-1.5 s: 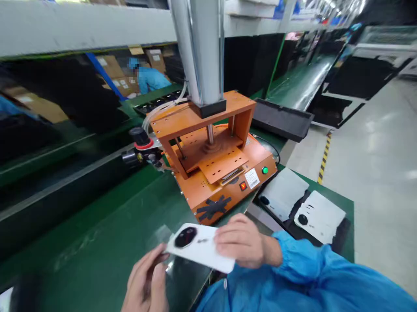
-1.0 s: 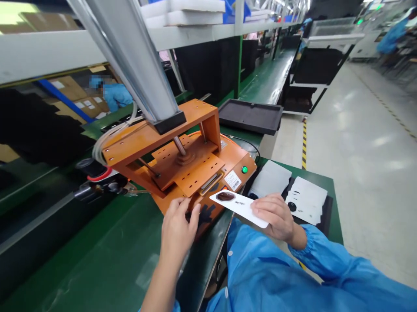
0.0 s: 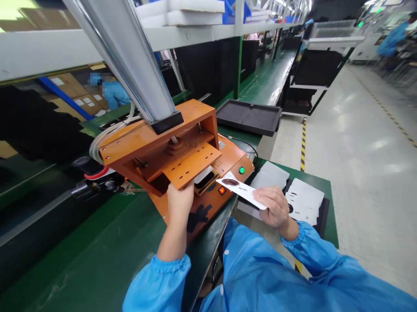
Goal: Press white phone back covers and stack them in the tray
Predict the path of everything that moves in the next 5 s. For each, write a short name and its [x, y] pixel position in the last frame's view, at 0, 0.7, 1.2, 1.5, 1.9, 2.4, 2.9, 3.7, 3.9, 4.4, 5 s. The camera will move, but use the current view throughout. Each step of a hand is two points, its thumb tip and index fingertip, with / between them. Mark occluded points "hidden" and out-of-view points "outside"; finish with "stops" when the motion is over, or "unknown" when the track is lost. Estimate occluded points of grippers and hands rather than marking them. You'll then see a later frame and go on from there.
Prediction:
white phone back cover: [242, 192] [196, 174] [197, 175] [197, 175] [203, 178] [203, 178] [203, 178] hidden hidden hidden hidden
white phone back cover: [203, 175] [216, 262] [218, 260] [227, 245] [218, 227] [243, 233] [299, 202] [282, 210] stops
left hand: [194, 174]/[188, 174] [204, 278]/[209, 273] [204, 278]/[210, 276] [209, 258]/[214, 255] [202, 244]/[205, 240] [230, 255]/[228, 242] [237, 278]/[239, 264] outside [156, 295]/[149, 282] [155, 291]/[157, 283] outside/[134, 297]
right hand: [261, 201]/[254, 197] [202, 177]/[194, 176] [207, 179]/[195, 179] [215, 183]/[203, 171] [252, 182]/[243, 172] [245, 239]/[239, 232] [300, 211]/[302, 211] [185, 279]/[176, 284] [160, 279]/[153, 282] [157, 287]/[153, 285] [157, 279]/[159, 279]

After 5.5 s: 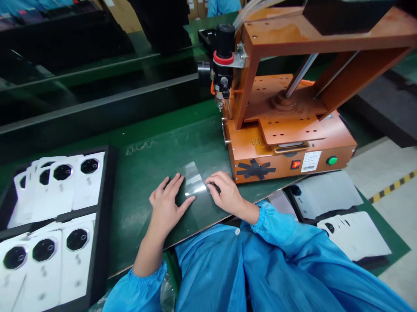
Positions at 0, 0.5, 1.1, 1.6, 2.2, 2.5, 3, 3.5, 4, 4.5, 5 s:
white phone back cover: hidden hidden hidden hidden hidden outside outside [107, 238] [196, 205] [198, 203] [196, 199]
left hand: [194, 195]/[185, 177] [158, 185]/[159, 179] [181, 174]/[178, 166] [183, 177]/[182, 166] [139, 202]/[135, 194] [86, 253]/[57, 262] [47, 262]/[15, 278] unknown
right hand: [211, 184]/[205, 183] [210, 186]/[205, 187] [180, 169]/[177, 167] [183, 173]/[184, 173] [209, 193]/[205, 193] [208, 195]/[203, 196] [208, 196]/[204, 196] [200, 183]/[201, 187] [196, 174]/[196, 177] [192, 179]/[192, 182] [190, 186]/[190, 189]

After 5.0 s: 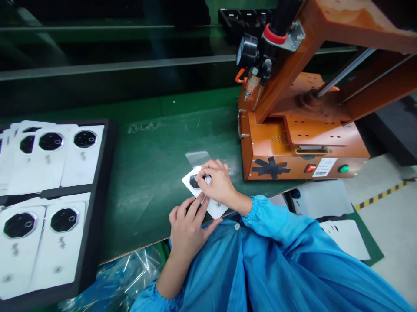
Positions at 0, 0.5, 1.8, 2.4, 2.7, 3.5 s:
white phone back cover: hidden hidden [343, 128] [339, 147] [282, 214] [298, 209]
white phone back cover: [205, 192] [205, 192] [273, 172] [343, 143] [312, 135] [311, 141]
right hand: [199, 177]/[198, 181] [201, 175]/[201, 179] [293, 207]/[274, 198] [332, 159]/[319, 151] [317, 144]/[301, 138] [346, 167]/[341, 152]

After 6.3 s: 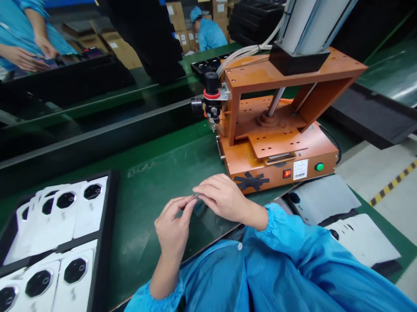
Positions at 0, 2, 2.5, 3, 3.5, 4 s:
white phone back cover: hidden outside [112, 262] [200, 219] stops
left hand: [193, 202]/[193, 200] outside [123, 262]/[125, 250] [203, 243]/[195, 224] [206, 244]/[199, 225] [206, 244]/[199, 225]
right hand: [200, 196]/[193, 192] [203, 206]/[204, 207] [200, 197]/[203, 201] [203, 195]/[203, 199] [194, 204]/[194, 207] [196, 199]/[197, 202]

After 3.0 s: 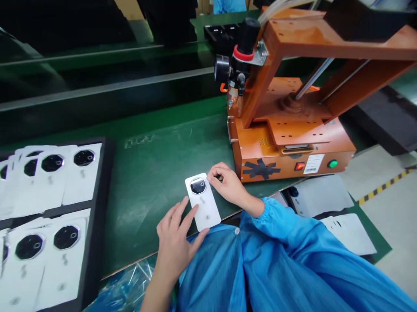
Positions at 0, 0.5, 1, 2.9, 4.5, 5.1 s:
white phone back cover: hidden hidden hidden hidden [269, 194] [268, 216]
white phone back cover: [203, 201] [203, 201] [202, 200] [243, 207] [307, 138] [291, 138]
right hand: [209, 178]/[208, 182] [198, 185]/[198, 189] [200, 181]/[201, 184] [261, 220]/[249, 212] [315, 152]/[305, 142] [298, 151]/[286, 140]

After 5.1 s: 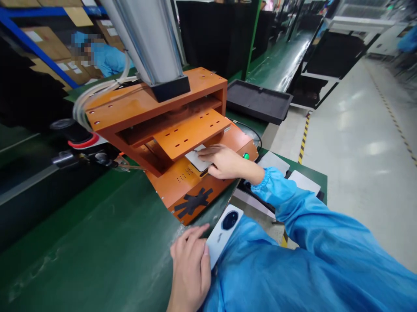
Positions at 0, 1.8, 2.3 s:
white phone back cover: [222, 235] [295, 196] hidden
left hand: [205, 250]/[210, 248] [223, 256]/[229, 249] outside/[128, 296]
right hand: [210, 165]/[197, 162] [287, 200]/[287, 199] [195, 245]/[186, 254]

